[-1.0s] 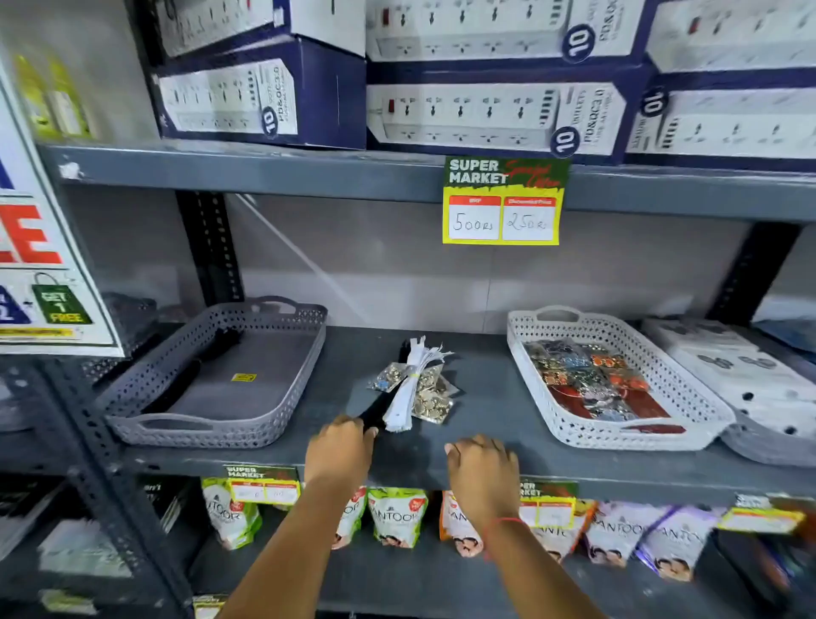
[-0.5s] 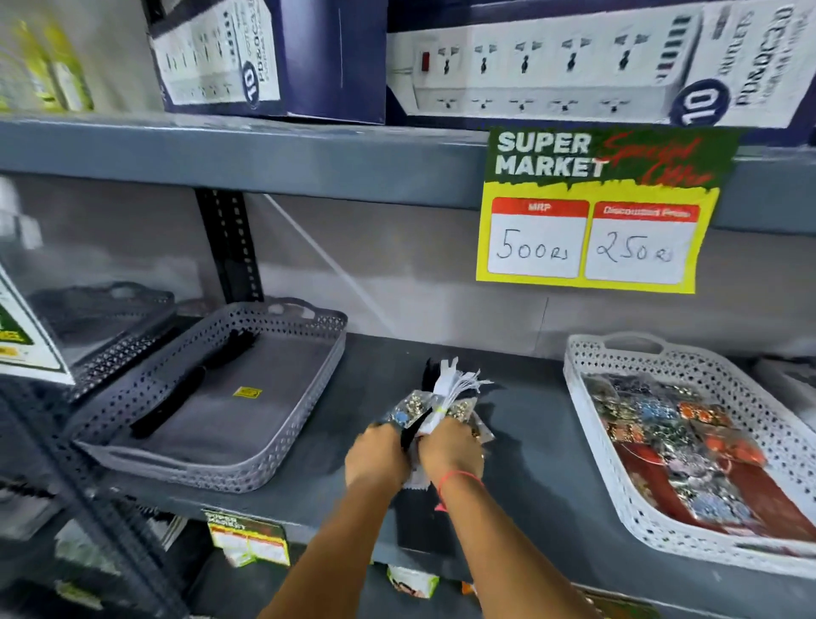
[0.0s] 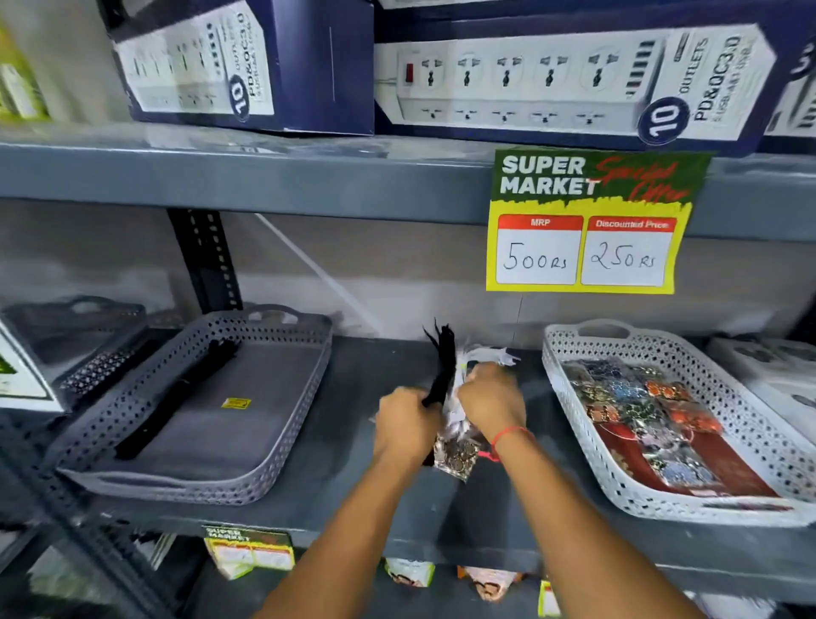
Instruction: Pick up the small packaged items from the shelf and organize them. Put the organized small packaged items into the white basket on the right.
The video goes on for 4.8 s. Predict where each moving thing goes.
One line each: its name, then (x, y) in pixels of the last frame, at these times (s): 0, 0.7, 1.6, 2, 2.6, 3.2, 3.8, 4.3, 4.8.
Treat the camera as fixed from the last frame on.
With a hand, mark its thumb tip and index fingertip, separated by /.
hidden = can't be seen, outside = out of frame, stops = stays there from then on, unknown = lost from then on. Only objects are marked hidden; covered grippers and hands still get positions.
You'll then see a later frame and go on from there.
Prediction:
bundle of black zipper strips: (439, 383) (350, 385) (329, 427) stops
bundle of white zipper strips: (460, 389) (333, 386) (335, 449) stops
clear packet of blue and metallic buttons: (399, 411) (394, 412) (435, 482) (446, 488) (446, 488) (446, 488) (454, 481) (559, 397) (634, 428)
clear packet of cream and gold buttons: (455, 457) (455, 457) (530, 502) (530, 497) (530, 497) (530, 497) (532, 500) (641, 398) (714, 443)
clear packet of round silver buttons: hidden (446, 402) (446, 402) (446, 402) (444, 394) (446, 429) (458, 432) stops
clear packet of copper buttons: hidden (465, 422) (465, 422) (465, 422) (464, 421) (512, 448) stops
left hand: (428, 410)/(432, 430) (350, 415)/(348, 405) (418, 475)/(434, 467) (444, 430)/(431, 436) (433, 392)/(433, 397) (434, 419)/(408, 427) (449, 484)/(440, 477) (548, 396)/(552, 382) (603, 416)/(591, 382)
right hand: (469, 390)/(465, 387) (408, 431)/(404, 430) (551, 495)/(527, 484) (509, 428)/(517, 437) (480, 420)/(474, 419) (531, 425)/(521, 414) (530, 503)/(537, 496) (649, 397)/(645, 377) (743, 432)/(737, 431)

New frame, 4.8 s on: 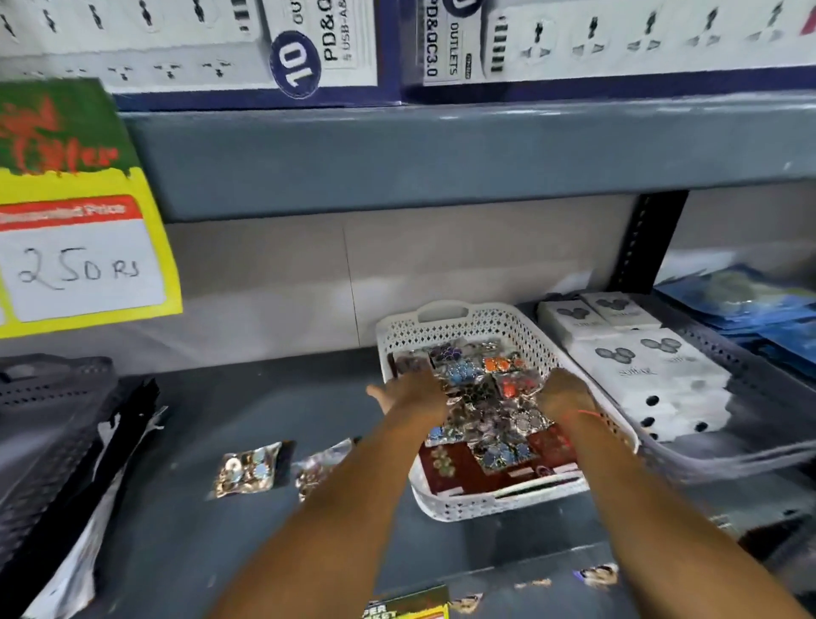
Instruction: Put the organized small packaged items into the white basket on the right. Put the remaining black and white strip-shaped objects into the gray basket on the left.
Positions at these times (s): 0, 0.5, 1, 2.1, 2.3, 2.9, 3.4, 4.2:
bundle of black zipper strips: (84, 491) (84, 491) (84, 491) (84, 491) (84, 491) (99, 495) (85, 422) outside
bundle of white zipper strips: (93, 523) (93, 523) (93, 523) (93, 523) (93, 523) (85, 482) (91, 424) outside
clear packet of round silver buttons: (246, 470) (246, 470) (242, 480) (450, 454) hidden hidden hidden hidden
clear packet of copper buttons: (321, 468) (321, 468) (321, 473) (547, 442) hidden hidden hidden hidden
left hand: (422, 411)/(417, 374) (287, 407)/(274, 395) (230, 472)/(236, 470) (418, 439)/(424, 413) (313, 402)/(319, 400) (41, 565)/(59, 548) (7, 477)/(53, 459) outside
right hand: (552, 398)/(552, 395) (363, 387)/(365, 396) (331, 468)/(335, 460) (569, 422)/(567, 409) (484, 345)/(489, 342) (82, 530)/(104, 528) (85, 456)/(60, 474) outside

